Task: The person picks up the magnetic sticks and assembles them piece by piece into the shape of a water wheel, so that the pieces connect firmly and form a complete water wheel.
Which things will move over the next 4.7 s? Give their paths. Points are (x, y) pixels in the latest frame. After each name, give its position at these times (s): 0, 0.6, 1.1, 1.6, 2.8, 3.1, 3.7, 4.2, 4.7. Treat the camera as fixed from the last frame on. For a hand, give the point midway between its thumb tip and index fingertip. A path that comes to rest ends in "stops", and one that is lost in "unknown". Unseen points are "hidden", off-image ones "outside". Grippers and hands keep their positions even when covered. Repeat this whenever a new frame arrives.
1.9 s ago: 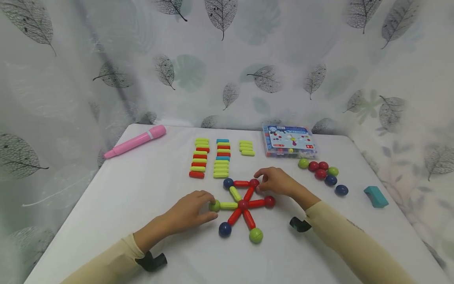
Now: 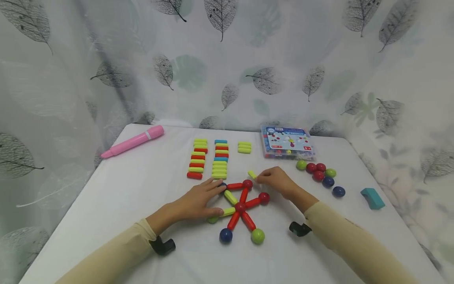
yellow-green magnetic stick: (253, 175) (259, 192) (258, 194) (238, 189) stops
yellow-green magnetic stick: (244, 151) (244, 151) (244, 151) (244, 151) (244, 151) (243, 151) (239, 151) (256, 174) (259, 195)
left hand: (227, 201) (227, 201) (227, 200) (219, 206) stops
right hand: (257, 180) (261, 196) (261, 197) (262, 196) (251, 152) (250, 154) (246, 155) (260, 180) (265, 201)

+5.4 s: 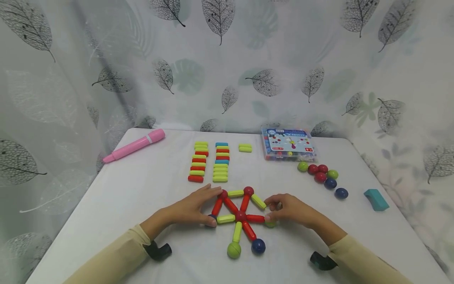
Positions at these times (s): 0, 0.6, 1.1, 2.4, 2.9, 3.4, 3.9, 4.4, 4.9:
yellow-green magnetic stick: (258, 202) (258, 202) (233, 197) stops
yellow-green magnetic stick: (245, 150) (245, 150) (245, 150) (245, 150) (246, 155) (247, 176) (253, 190) (251, 195) (226, 195)
right hand: (265, 212) (268, 208) (260, 194) (249, 153) (251, 158) (252, 179) (257, 194) (255, 197) (268, 207)

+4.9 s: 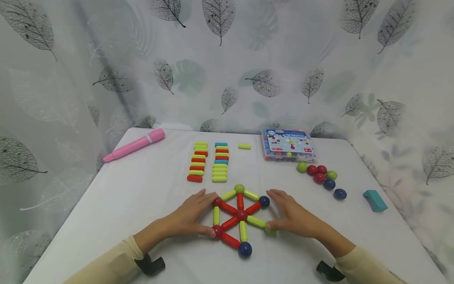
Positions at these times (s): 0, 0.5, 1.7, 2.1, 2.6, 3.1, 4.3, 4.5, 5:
right hand: (266, 207) (273, 207) (259, 197) (263, 194) (267, 207) (269, 236) (253, 193) (253, 192) (266, 212)

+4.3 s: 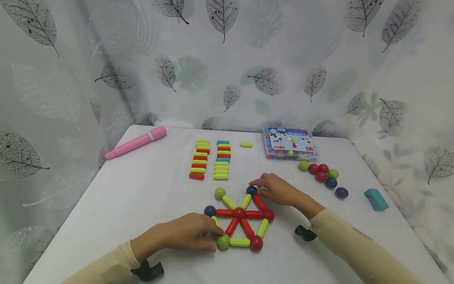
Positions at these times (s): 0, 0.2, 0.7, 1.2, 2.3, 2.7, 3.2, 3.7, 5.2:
red magnetic stick: (196, 175) (196, 175) (198, 176) (196, 181) (217, 199) (219, 201) (218, 202) (219, 203) (213, 214)
left hand: (222, 244) (220, 237) (200, 178) (198, 184) (217, 201) (219, 204) (219, 203) (219, 204) (197, 172)
right hand: (255, 191) (255, 191) (269, 210) (269, 212) (268, 213) (268, 213) (268, 212) (266, 202) (267, 204)

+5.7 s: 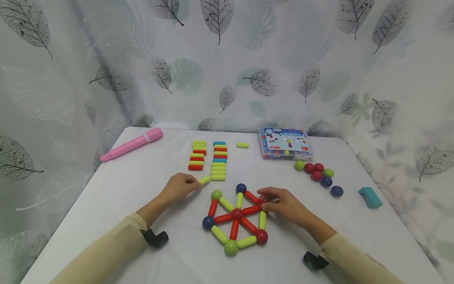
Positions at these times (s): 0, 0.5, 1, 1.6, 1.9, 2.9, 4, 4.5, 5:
yellow-green magnetic stick: (204, 181) (216, 195) (216, 192) (218, 196) stops
left hand: (201, 186) (213, 200) (213, 196) (212, 202) (212, 204) (218, 204) (216, 219) (199, 167) (201, 171)
right hand: (260, 200) (251, 197) (251, 198) (251, 199) (252, 199) (252, 199) (253, 221) (258, 205) (257, 216)

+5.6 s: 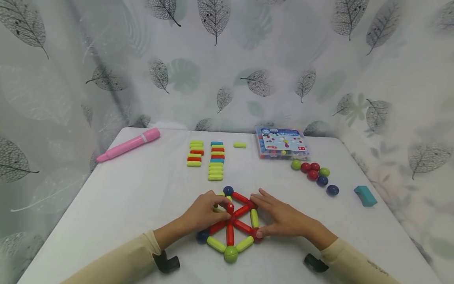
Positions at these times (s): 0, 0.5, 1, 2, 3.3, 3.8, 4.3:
dark blue magnetic ball: (333, 190) (332, 189) (309, 177) (231, 201) stops
yellow-green magnetic stick: (194, 164) (194, 164) (194, 164) (194, 164) (205, 197) stops
left hand: (233, 213) (212, 206) (212, 215) (198, 170) (209, 201) (209, 199) (207, 207)
right hand: (254, 215) (335, 177) (306, 176) (253, 214) (254, 217) (323, 175) unknown

